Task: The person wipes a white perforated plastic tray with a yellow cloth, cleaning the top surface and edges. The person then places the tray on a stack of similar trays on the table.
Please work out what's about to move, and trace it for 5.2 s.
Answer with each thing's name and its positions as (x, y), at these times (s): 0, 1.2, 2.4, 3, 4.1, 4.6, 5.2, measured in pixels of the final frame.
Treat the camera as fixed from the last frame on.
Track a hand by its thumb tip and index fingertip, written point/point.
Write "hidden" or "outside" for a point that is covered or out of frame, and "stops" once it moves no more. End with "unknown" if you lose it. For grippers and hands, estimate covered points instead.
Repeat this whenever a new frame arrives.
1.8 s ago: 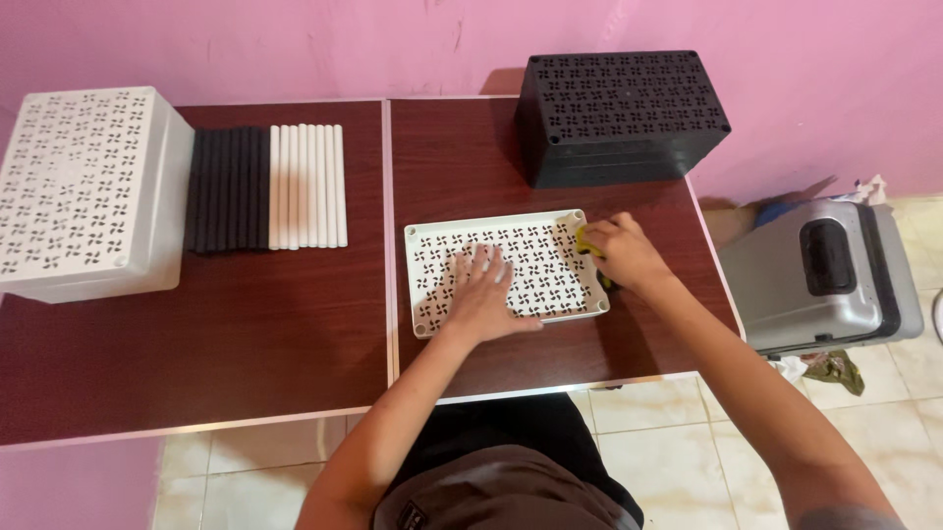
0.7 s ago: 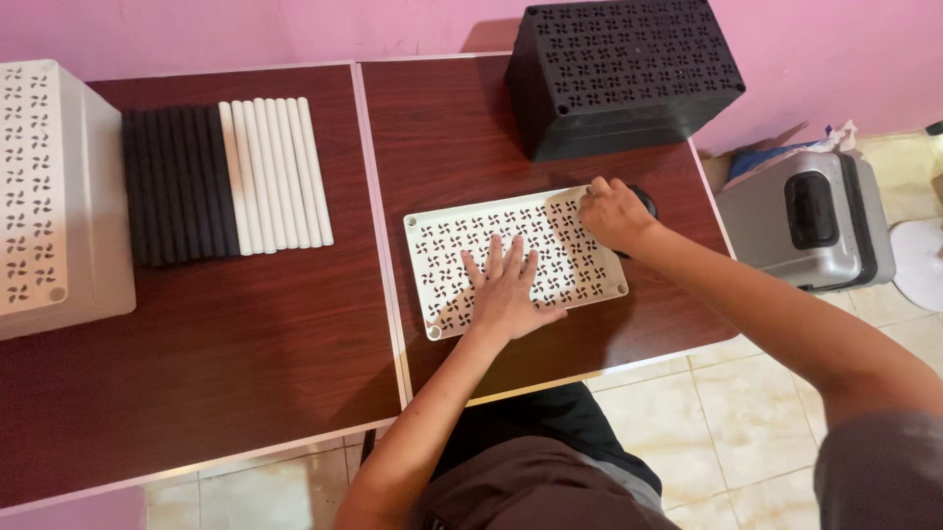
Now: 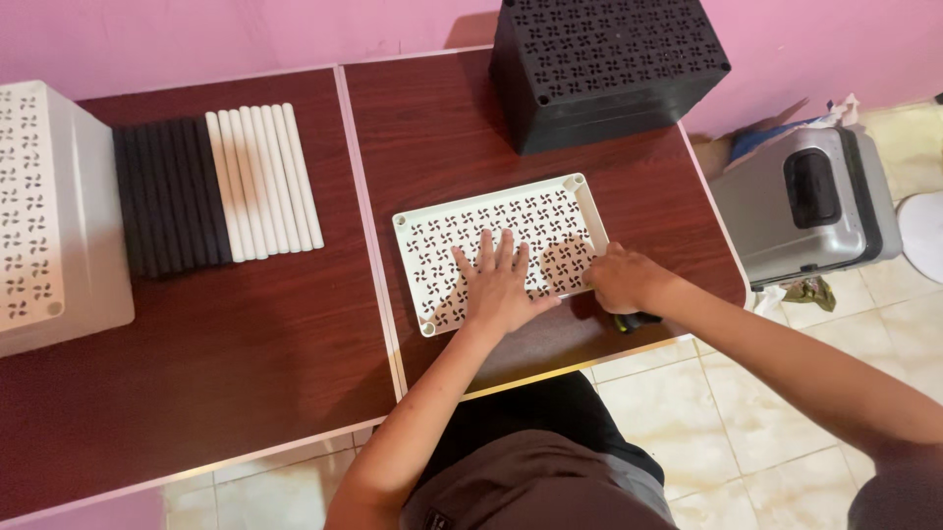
white perforated plastic tray: (501, 255) (504, 254) (513, 253) (515, 251) (521, 244) stops
yellow and black cloth: (629, 314) (560, 319) (427, 263) (462, 317) (458, 274) (430, 231) (467, 210)
left hand: (560, 300)/(522, 243) (443, 332)/(411, 271) (437, 330)/(384, 259) (432, 327)/(411, 266) (445, 321)/(424, 267) (442, 321)/(426, 289) (443, 321)/(426, 289)
right hand: (603, 290)/(593, 286) (515, 298)/(517, 294) (413, 236)/(415, 220) (440, 309)/(434, 303) (448, 259)/(431, 239) (434, 234)/(421, 217) (462, 219)/(445, 205)

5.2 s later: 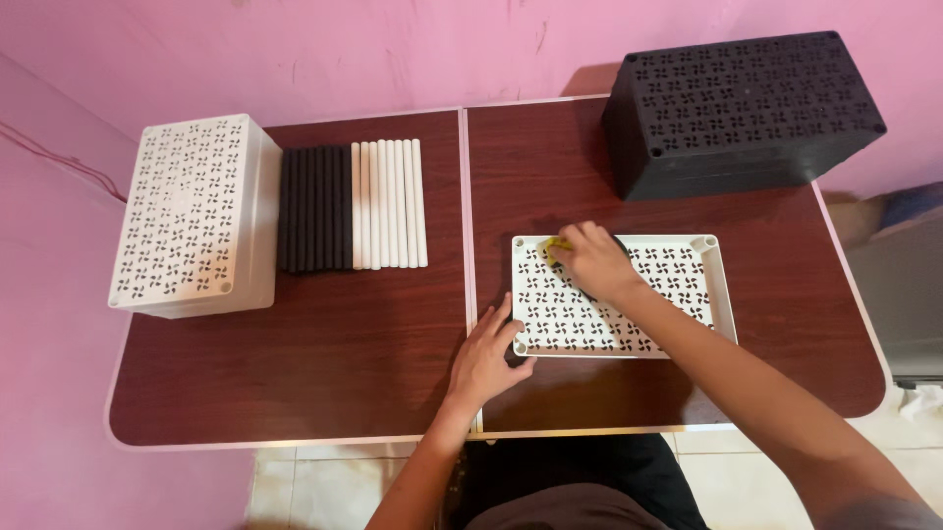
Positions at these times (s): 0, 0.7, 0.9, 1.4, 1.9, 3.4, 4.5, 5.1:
white perforated plastic tray: (622, 296) (619, 298) (619, 298) (613, 299) (615, 290) (613, 291) (622, 290) (647, 266)
yellow and black cloth: (572, 256) (527, 285) (531, 283) (548, 329) (541, 362) (769, 381) (736, 263) (753, 338)
left hand: (532, 361)/(520, 328) (531, 362)/(518, 328) (531, 361)/(519, 329) (533, 362)/(508, 300) (526, 358)/(518, 321) (689, 340)/(717, 332) (690, 347)/(708, 341) (729, 313)/(738, 300)
right hand: (565, 265)/(550, 249) (521, 261)/(519, 249) (522, 256)/(523, 247) (553, 341)/(528, 315) (538, 366)/(530, 355) (752, 349)/(743, 331) (731, 258)/(729, 234) (755, 315)/(766, 300)

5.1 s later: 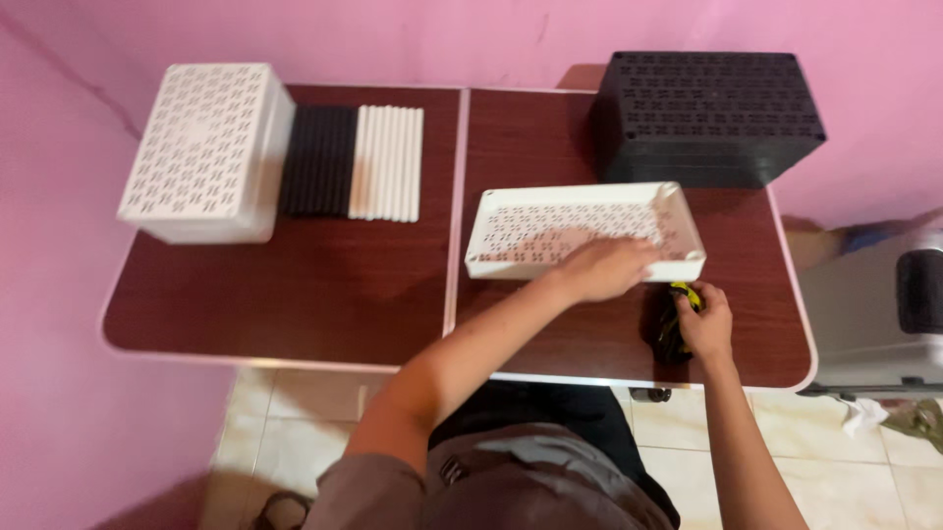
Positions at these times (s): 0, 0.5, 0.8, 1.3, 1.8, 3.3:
white perforated plastic tray: (584, 233) (566, 207) (526, 261) (444, 266) (341, 286) (188, 125)
yellow and black cloth: (678, 318) (646, 306) (653, 318) (645, 300) (645, 300) hidden
left hand: (646, 274)/(656, 265) (530, 156)/(546, 154) (444, 188)/(469, 184) (338, 245)/(362, 226) (237, 290)/(268, 275) (106, 173)/(117, 170)
right hand: (679, 296)/(690, 284) (641, 296)/(655, 274) (652, 289)/(677, 267) (553, 310)/(540, 293) (397, 265)/(388, 240) (223, 136)/(249, 112)

